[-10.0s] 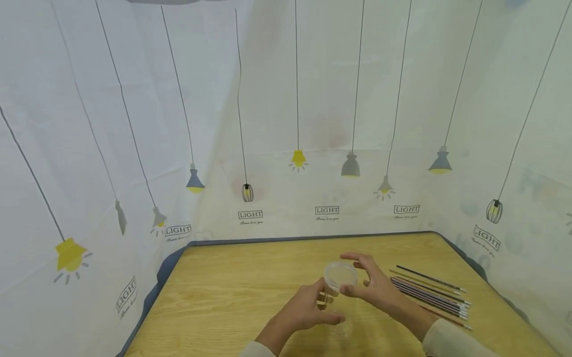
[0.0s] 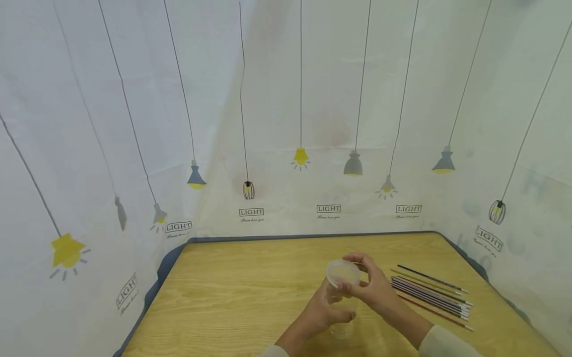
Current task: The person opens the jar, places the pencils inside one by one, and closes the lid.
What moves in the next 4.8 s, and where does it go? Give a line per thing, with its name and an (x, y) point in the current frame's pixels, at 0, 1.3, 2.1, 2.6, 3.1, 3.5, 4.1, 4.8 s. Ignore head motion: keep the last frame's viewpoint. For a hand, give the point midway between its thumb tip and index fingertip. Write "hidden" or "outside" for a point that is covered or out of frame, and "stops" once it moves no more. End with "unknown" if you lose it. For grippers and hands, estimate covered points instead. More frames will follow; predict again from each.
translucent round jar lid: (343, 273) (343, 274) (344, 273) (345, 274) (345, 273) (345, 272) (345, 271) (359, 265)
right hand: (339, 265) (342, 264) (342, 263) (341, 267) (341, 266) (342, 265) (342, 263) (356, 258)

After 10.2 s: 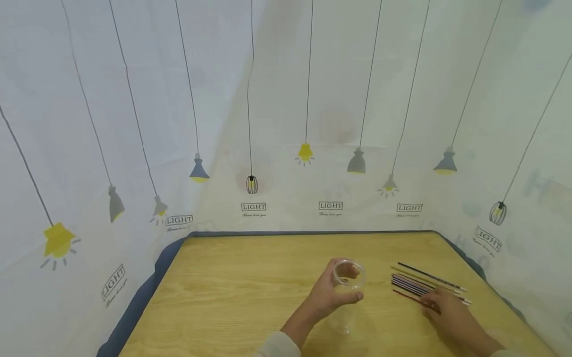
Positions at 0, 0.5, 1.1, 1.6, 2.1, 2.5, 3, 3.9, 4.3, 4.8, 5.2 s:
red pencil: (429, 306) (429, 305) (429, 305) (428, 305) (426, 297) (422, 291) (416, 282) (408, 272) (403, 266) (394, 255) (389, 251)
right hand: (413, 301) (410, 297) (409, 296) (408, 295) (409, 288) (407, 277) (401, 267) (395, 254) (390, 249) (386, 241) (381, 238)

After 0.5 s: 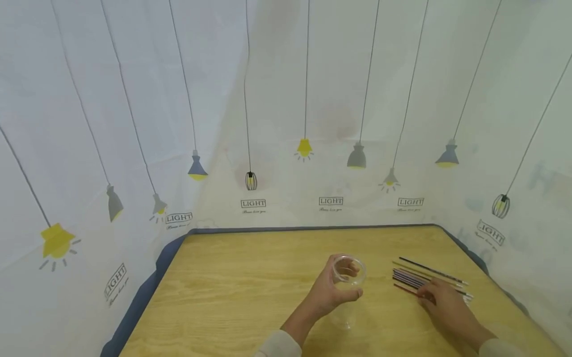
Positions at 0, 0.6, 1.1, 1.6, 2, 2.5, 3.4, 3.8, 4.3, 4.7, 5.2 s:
red pencil: (430, 300) (431, 301) (429, 300) (427, 293) (423, 286) (417, 278) (409, 267) (403, 262) (394, 251) (389, 248) (381, 239)
right hand: (411, 293) (410, 291) (409, 290) (410, 284) (407, 273) (401, 263) (395, 250) (391, 245) (386, 237) (381, 234) (375, 228)

